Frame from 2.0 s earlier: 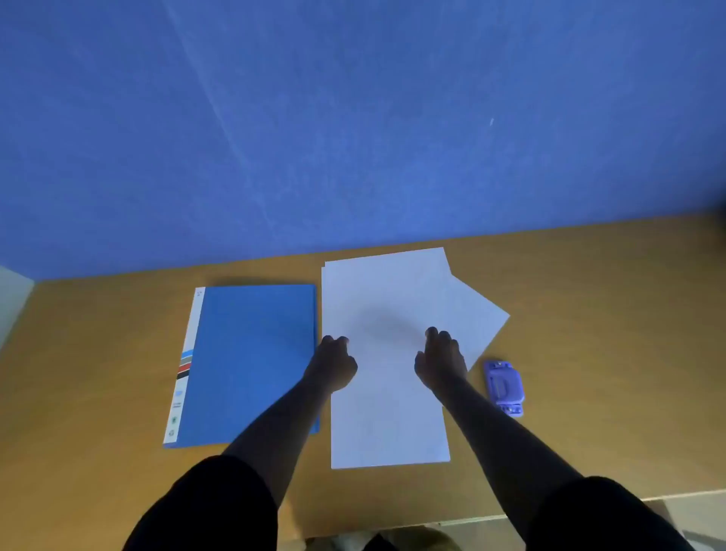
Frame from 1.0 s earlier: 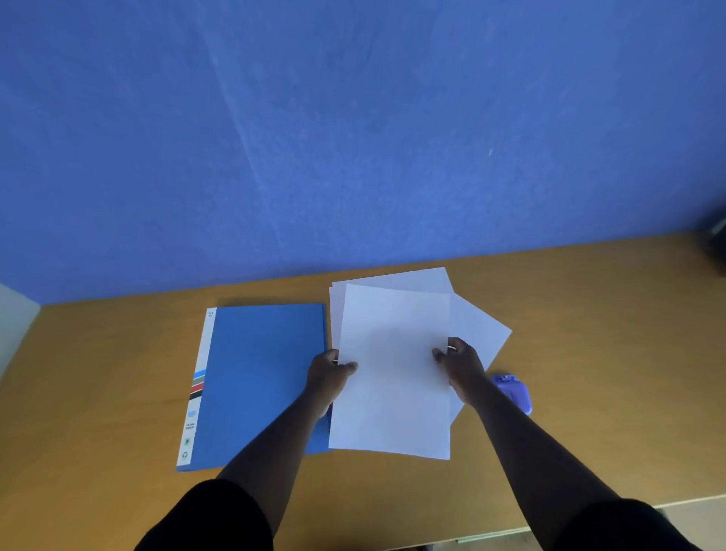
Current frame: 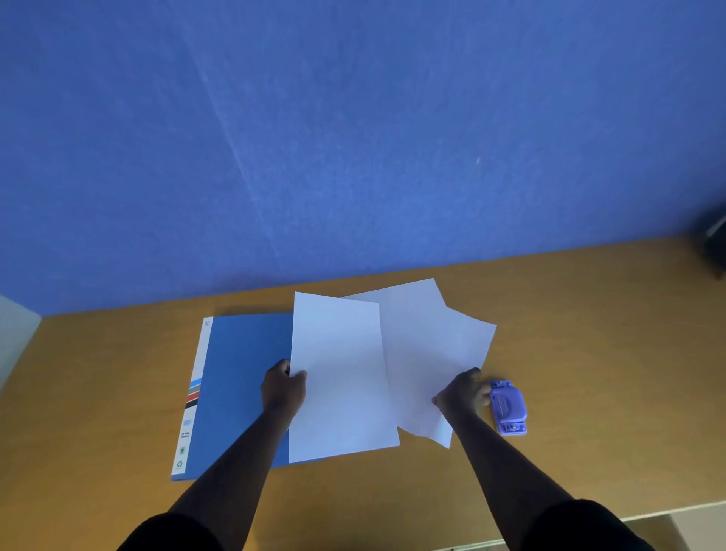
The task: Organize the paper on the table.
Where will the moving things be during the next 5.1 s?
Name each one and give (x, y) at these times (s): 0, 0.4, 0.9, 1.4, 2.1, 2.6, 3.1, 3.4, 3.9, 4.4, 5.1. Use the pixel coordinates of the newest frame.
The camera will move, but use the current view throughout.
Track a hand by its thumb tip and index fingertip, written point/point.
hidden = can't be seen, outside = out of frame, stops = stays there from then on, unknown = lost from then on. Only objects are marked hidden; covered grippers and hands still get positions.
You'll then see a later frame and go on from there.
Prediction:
white paper sheet: (340, 375) (327, 383) (325, 379) (322, 375) (290, 378) hidden hidden hidden hidden hidden hidden
white paper sheet: (431, 367) (410, 381) (375, 375) (338, 364) (297, 404) (321, 383) (319, 334) (319, 333) (313, 340) (278, 359) (204, 391)
white paper sheet: (405, 307) (405, 307) (405, 307) (405, 307) (405, 307) (405, 307) (405, 307) (405, 307) (399, 314) (345, 342) (159, 430)
left hand: (300, 376)/(294, 380) (286, 377)/(290, 379) (282, 377)/(288, 375) (287, 372)/(292, 365) (302, 371)/(308, 361) (298, 373)/(298, 357) (276, 355)/(270, 343) (274, 357)/(268, 346) (273, 359)/(268, 347) (259, 362)/(255, 349) (272, 360)/(276, 344)
right hand: (443, 399)/(476, 380) (471, 369)/(470, 361) (456, 350)/(454, 345) (433, 333)/(427, 331) (387, 366)/(393, 356) (378, 363)/(389, 346) (424, 339)/(451, 330) (423, 338)/(445, 335) (432, 340)/(447, 320) (429, 279)/(446, 263) (381, 272)/(386, 280)

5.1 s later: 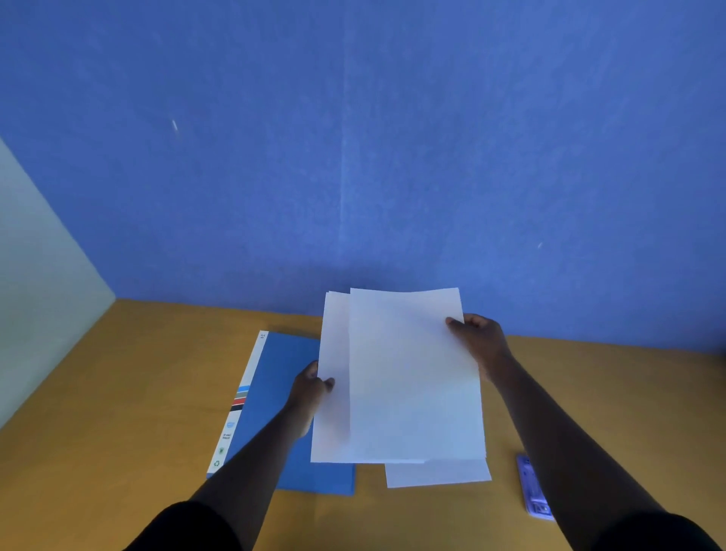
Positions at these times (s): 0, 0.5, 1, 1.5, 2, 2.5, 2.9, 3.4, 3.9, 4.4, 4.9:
white paper sheet: (413, 375) (401, 394) (397, 374) (378, 365) (376, 366) (358, 380) (377, 383) (394, 384) (398, 394) (400, 396) hidden
white paper sheet: (437, 471) (437, 471) (437, 471) (437, 471) (448, 407) (469, 374) (454, 380) (460, 386) (462, 393) (468, 374) (446, 375)
left hand: (329, 381)/(335, 367) (344, 380)/(356, 381) (346, 376)/(344, 361) (326, 376)/(320, 363) (325, 376)/(321, 363) (319, 378)/(314, 366) (345, 380)/(347, 365) (364, 385)/(365, 367) (374, 391)/(375, 374) (367, 391)/(368, 373) (367, 382)/(375, 369)
right hand: (446, 323)/(448, 330) (422, 354)/(431, 348) (436, 350)/(439, 354) (447, 412)/(474, 401) (461, 409)/(467, 405) (495, 366)/(492, 359) (468, 368)/(462, 361) (463, 376)/(464, 387) (458, 368)/(458, 378) (457, 343)/(453, 335) (472, 347)/(466, 341)

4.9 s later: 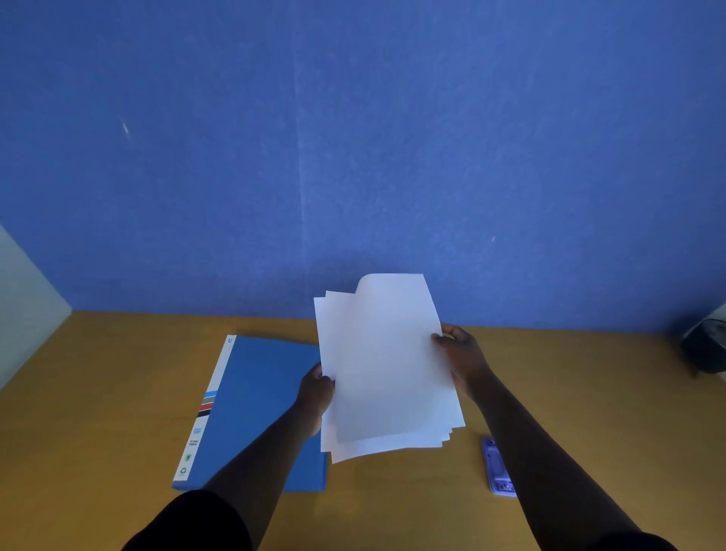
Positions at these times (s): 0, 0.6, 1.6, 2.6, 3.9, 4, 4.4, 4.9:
stack of white paper: hidden (393, 374) (400, 346) (391, 335) (397, 370) (398, 371) (402, 359) (403, 362)
left hand: (333, 378)/(342, 365) (349, 370)/(358, 370) (369, 351)/(364, 344) (360, 341)/(354, 333) (344, 360)/(338, 347) (346, 362)/(344, 354) (351, 373)/(346, 364) (355, 378)/(344, 369)
right hand: (432, 337)/(427, 332) (423, 364)/(423, 359) (420, 351)/(425, 342) (423, 350)/(423, 350) (442, 373)/(444, 361) stops

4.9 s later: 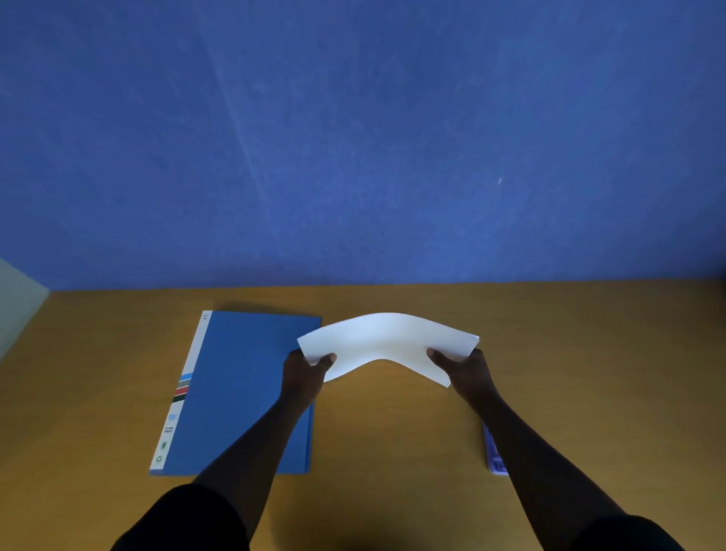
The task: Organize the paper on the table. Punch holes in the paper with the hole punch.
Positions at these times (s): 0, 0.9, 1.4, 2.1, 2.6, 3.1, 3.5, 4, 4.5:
stack of white paper: (387, 339) (385, 336) (380, 331) (369, 328) (376, 332) (380, 326) (387, 329) (379, 323) (365, 318)
purple hole punch: (493, 452) (493, 452) (493, 452) (493, 452) (493, 452) (493, 452) (502, 448) (473, 431) (407, 406)
left hand: (332, 358)/(322, 348) (332, 347)/(326, 339) (323, 360)/(320, 346) (318, 368)/(311, 349) (328, 373)/(325, 356) (338, 368)/(329, 352) (347, 371)/(338, 353) (343, 367)/(334, 351) (330, 364)/(322, 349)
right hand: (429, 354)/(437, 343) (431, 344)/(436, 336) (425, 347)/(426, 334) (432, 365)/(432, 346) (441, 367)/(442, 346) (469, 368)/(467, 367) (498, 426)/(519, 436) (475, 413)/(478, 427) (415, 401)/(412, 397)

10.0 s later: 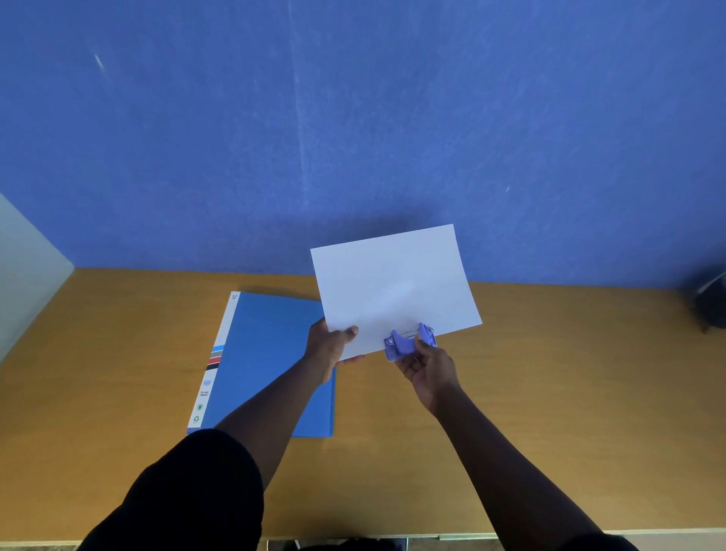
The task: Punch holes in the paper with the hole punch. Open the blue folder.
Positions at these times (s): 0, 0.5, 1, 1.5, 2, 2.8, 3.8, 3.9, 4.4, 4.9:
stack of white paper: (395, 291) (389, 285) (397, 296) (400, 309) (398, 331) (408, 321) (404, 353) stops
purple hole punch: (410, 342) (411, 346) (453, 381) (474, 389) stops
left hand: (360, 330)/(351, 318) (358, 328)/(350, 316) (356, 327)/(351, 314) (356, 325)/(346, 311) (356, 311)/(359, 296) (359, 312)/(354, 314) (353, 365)/(356, 366) (348, 364)/(351, 361) (296, 364)/(299, 351) (242, 367)/(225, 333)
right hand: (412, 340)/(411, 339) (416, 348)/(412, 337) (452, 378)/(452, 373) (476, 385)/(479, 394) (449, 323)/(461, 298) (446, 310)/(442, 307) (437, 330)/(444, 339) (442, 329)/(448, 331) (372, 351)/(373, 343) (324, 384)/(336, 370)

